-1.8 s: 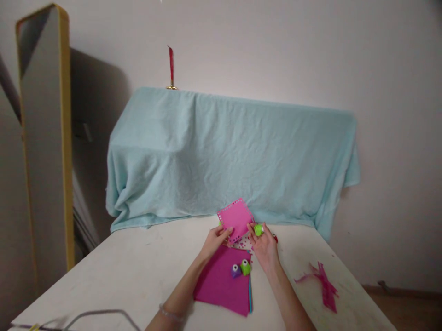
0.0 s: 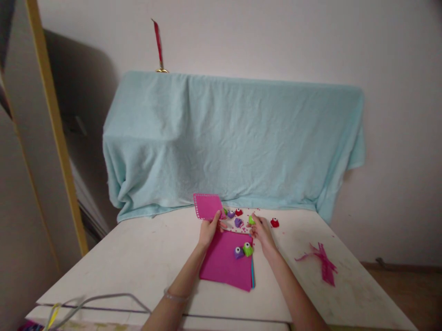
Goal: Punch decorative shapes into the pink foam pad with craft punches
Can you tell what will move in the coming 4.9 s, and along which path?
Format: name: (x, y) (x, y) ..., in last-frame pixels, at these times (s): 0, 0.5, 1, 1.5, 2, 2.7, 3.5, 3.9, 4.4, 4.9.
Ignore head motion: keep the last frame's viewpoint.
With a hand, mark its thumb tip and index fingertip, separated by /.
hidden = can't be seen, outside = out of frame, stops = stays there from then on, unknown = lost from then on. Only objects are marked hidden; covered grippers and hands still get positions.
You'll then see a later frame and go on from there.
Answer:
pink foam pad with punched border: (208, 207) (217, 207) (221, 207) (223, 208) (214, 206) (211, 206) (218, 208) (222, 209) stops
green craft punch: (251, 221) (247, 224) (244, 229) (245, 229) (245, 228) (244, 227) (244, 227) hidden hidden hidden
purple craft punch: (231, 213) (231, 213) (231, 213) (231, 213) (231, 213) (238, 204) (247, 212) (250, 214) (249, 215) (246, 217)
left hand: (220, 212)/(225, 226) (224, 214)/(228, 227) (229, 216)/(232, 230) (228, 217)/(228, 229) (221, 212)/(224, 223) (221, 212)/(223, 220) (229, 217)/(228, 217) (231, 218)/(230, 214) (233, 222)/(234, 227) (234, 222)/(233, 225)
right hand: (253, 214)/(253, 219) (243, 223)/(243, 223) (245, 224)/(245, 226) (245, 227)/(244, 224) (245, 220)/(244, 217) (235, 205)/(237, 203) (249, 214)/(249, 209) (253, 210)/(247, 215) (252, 212)/(249, 218) (244, 217)/(244, 218)

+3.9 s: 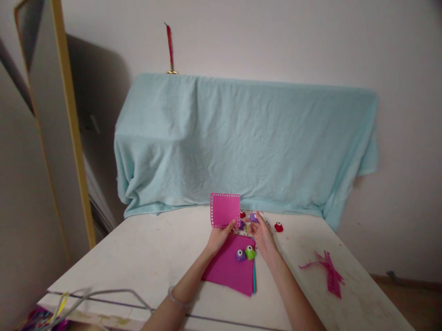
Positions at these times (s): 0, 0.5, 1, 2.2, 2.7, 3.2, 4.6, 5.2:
pink foam pad with punched border: (225, 211) (229, 213) (228, 212) (230, 214) (231, 214) (232, 216) hidden (235, 217)
purple craft punch: (253, 217) (252, 218) (249, 220) (246, 221) (242, 224) stops
left hand: (234, 220)/(234, 216) (236, 224)/(237, 229) (237, 224)/(236, 227) (239, 228)/(240, 232) (236, 224)/(239, 222) (236, 226)/(240, 222) unknown
right hand: (257, 213)/(251, 218) (256, 215)/(253, 221) (248, 219)/(247, 220) (246, 220)/(246, 221) (243, 222)/(240, 221) (243, 222)/(241, 222) stops

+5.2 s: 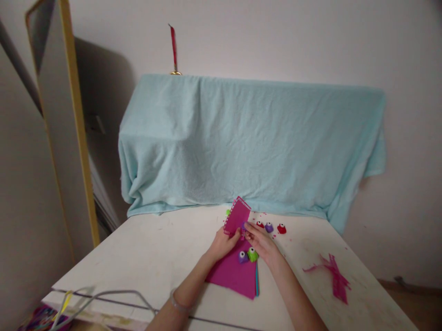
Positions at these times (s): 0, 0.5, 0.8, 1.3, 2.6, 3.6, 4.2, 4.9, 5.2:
left hand: (241, 230)/(242, 231) (241, 229)/(242, 228) (240, 229)/(243, 229) (241, 228)/(243, 232) (238, 222)/(242, 223) stops

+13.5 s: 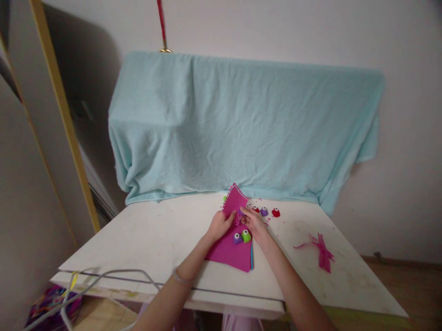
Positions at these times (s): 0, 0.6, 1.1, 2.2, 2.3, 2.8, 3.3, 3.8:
pink foam pad with punched border: (235, 203) (235, 203) (235, 204) (208, 192) (211, 193) (221, 194) (219, 194) (217, 196)
left hand: (236, 212)/(236, 218) (236, 212)/(236, 219) (236, 212)/(237, 219) (214, 198)/(213, 207) (213, 197)/(212, 209) (225, 201)/(226, 216) (230, 205)/(233, 212) (229, 206)/(232, 209)
right hand: (241, 209)/(241, 208) (242, 209)/(241, 208) (241, 209)/(241, 209) (250, 204)/(247, 212) (250, 205)/(247, 213) (248, 205)/(246, 212) stops

